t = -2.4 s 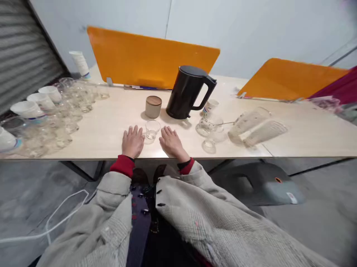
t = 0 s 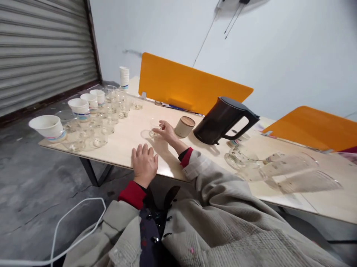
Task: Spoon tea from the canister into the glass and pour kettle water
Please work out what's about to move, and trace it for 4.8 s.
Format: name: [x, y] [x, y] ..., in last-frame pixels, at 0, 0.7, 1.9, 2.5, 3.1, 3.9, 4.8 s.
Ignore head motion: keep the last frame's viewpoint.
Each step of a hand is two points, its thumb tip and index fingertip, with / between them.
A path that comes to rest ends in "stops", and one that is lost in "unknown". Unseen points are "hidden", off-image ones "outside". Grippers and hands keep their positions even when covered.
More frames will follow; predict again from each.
small clear glass cup: [153, 129] [135, 109] [139, 104] stops
small clear glass cup: [249, 174] [249, 174] [249, 174] [249, 174] [250, 174] [201, 145] [187, 141]
right hand: [153, 129]/[157, 123] [137, 111]/[141, 108] [146, 130]/[148, 121] [235, 194]/[234, 188] [249, 168]/[263, 166] [199, 148]/[203, 135] [207, 154]/[208, 141]

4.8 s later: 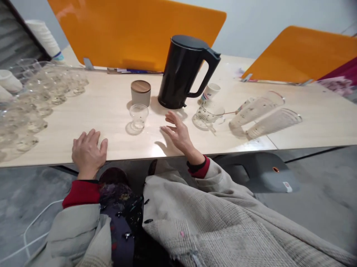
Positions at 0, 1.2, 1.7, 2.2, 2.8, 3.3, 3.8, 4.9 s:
gray ceramic tea canister: [141, 95] [141, 96] [153, 94] [157, 132] [139, 139] [142, 138] [139, 138] [142, 141]
round wooden lid: [141, 86] [141, 86] [154, 84] [158, 125] [136, 136] [154, 123] [178, 134] [176, 135]
left hand: [105, 139]/[102, 132] [107, 140]/[104, 133] [107, 140]/[105, 133] [110, 140]/[105, 132] [147, 150]/[135, 123] [146, 151]/[134, 127] [144, 150]/[132, 126] [147, 153]/[131, 129]
right hand: [159, 126]/[165, 110] [134, 93]/[142, 77] [146, 89]/[157, 75] [153, 133]/[161, 112] [131, 145]/[137, 124] [152, 129]/[159, 109] [175, 136]/[184, 125] [225, 108]/[231, 114]

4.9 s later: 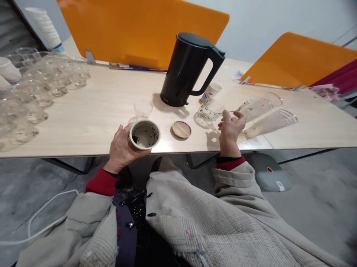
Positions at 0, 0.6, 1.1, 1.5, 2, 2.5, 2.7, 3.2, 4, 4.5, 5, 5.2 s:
gray ceramic tea canister: [144, 136] [144, 137] [146, 140] [146, 141] [149, 141] [150, 142] [149, 141] [150, 142] [150, 141] [148, 136] [145, 134] [144, 133]
long golden spoon: [223, 113] [231, 110] [179, 130] [153, 145] [157, 147] [160, 149] [159, 145] [160, 145] [159, 149] [162, 140] [160, 128] [162, 120]
left hand: [149, 148]/[135, 124] [149, 149]/[136, 125] [152, 152]/[138, 127] [152, 152]/[139, 127] [153, 153]/[139, 127] [152, 154]/[140, 127] [152, 154]/[140, 127] [153, 155]/[142, 129] [153, 155]/[141, 127] [154, 150]/[139, 124] [152, 147]/[135, 123] [152, 146]/[133, 122]
right hand: [227, 107]/[232, 113] [246, 113]/[240, 111] [203, 134]/[194, 138] [160, 146]/[153, 152] [167, 156]/[156, 158] [167, 151]/[159, 153] [169, 146]/[157, 150] [169, 153]/[159, 158] [165, 157]/[159, 157] [174, 125]/[169, 137] [169, 105]/[170, 118] [172, 101]/[173, 113]

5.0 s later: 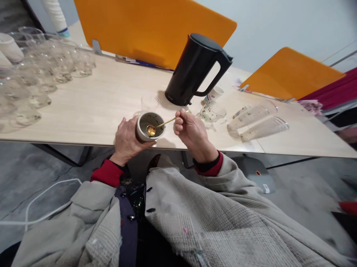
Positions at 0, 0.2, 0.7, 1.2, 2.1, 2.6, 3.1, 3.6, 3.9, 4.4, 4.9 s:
gray ceramic tea canister: [150, 128] [149, 127] [146, 127] [146, 126] [144, 131] [144, 130] [143, 126] [143, 127] [142, 126] stops
long golden spoon: [167, 122] [169, 115] [183, 87] [169, 92] [163, 128] [157, 134] [168, 120] [165, 100] [190, 97] [220, 112] [225, 115]
left hand: [156, 142]/[141, 116] [155, 140]/[139, 116] [153, 138]/[138, 116] [151, 138]/[137, 116] [151, 142]/[137, 116] [152, 142]/[137, 116] [148, 140]/[135, 116] [149, 138]/[134, 115] [147, 137]/[132, 115] stops
right hand: [178, 101]/[178, 114] [180, 98]/[180, 109] [209, 71]/[194, 86] [181, 78]/[174, 91] [169, 126]/[160, 132] [158, 130]/[154, 139] [188, 103]/[180, 116] [177, 95]/[168, 100] [215, 91]/[200, 98] [243, 105]/[236, 112] [217, 120]/[219, 117]

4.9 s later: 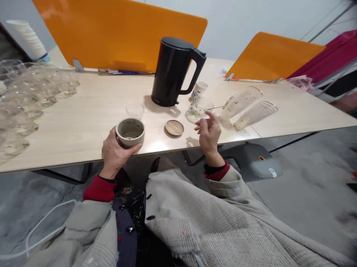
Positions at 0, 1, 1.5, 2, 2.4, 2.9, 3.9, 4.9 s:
gray ceramic tea canister: [130, 134] [132, 135] [128, 136] [128, 136] [152, 123] [148, 90] [135, 96] [135, 96]
round wooden lid: [174, 128] [149, 128] [127, 133] [128, 132] [157, 115] [150, 78] [135, 88] [135, 88]
left hand: [138, 144]/[120, 126] [140, 145]/[123, 128] [139, 145]/[123, 127] [139, 145]/[121, 126] [139, 147]/[133, 133] [136, 146]/[135, 138] [135, 145]/[135, 135] [134, 143]/[134, 135]
right hand: [203, 116]/[205, 113] [141, 143]/[141, 114] [116, 148]/[119, 122] [119, 146]/[118, 121] [146, 128]/[146, 101] [140, 85]/[147, 69] [136, 86]/[138, 81] [184, 77]/[191, 65]

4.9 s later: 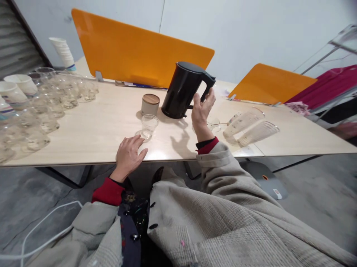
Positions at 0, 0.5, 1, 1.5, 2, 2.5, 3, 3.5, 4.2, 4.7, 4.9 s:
black electric kettle: [184, 90] [186, 91] [192, 102] [195, 115] [201, 136] [185, 127] [178, 122] [171, 120] [171, 118] [169, 118] [174, 120]
left hand: [145, 149]/[145, 141] [145, 148]/[145, 140] [146, 150]/[146, 140] [170, 153]/[164, 133] [138, 142]/[139, 143] stops
right hand: [197, 94]/[203, 84] [205, 82]/[198, 87] [211, 91]/[203, 93] unknown

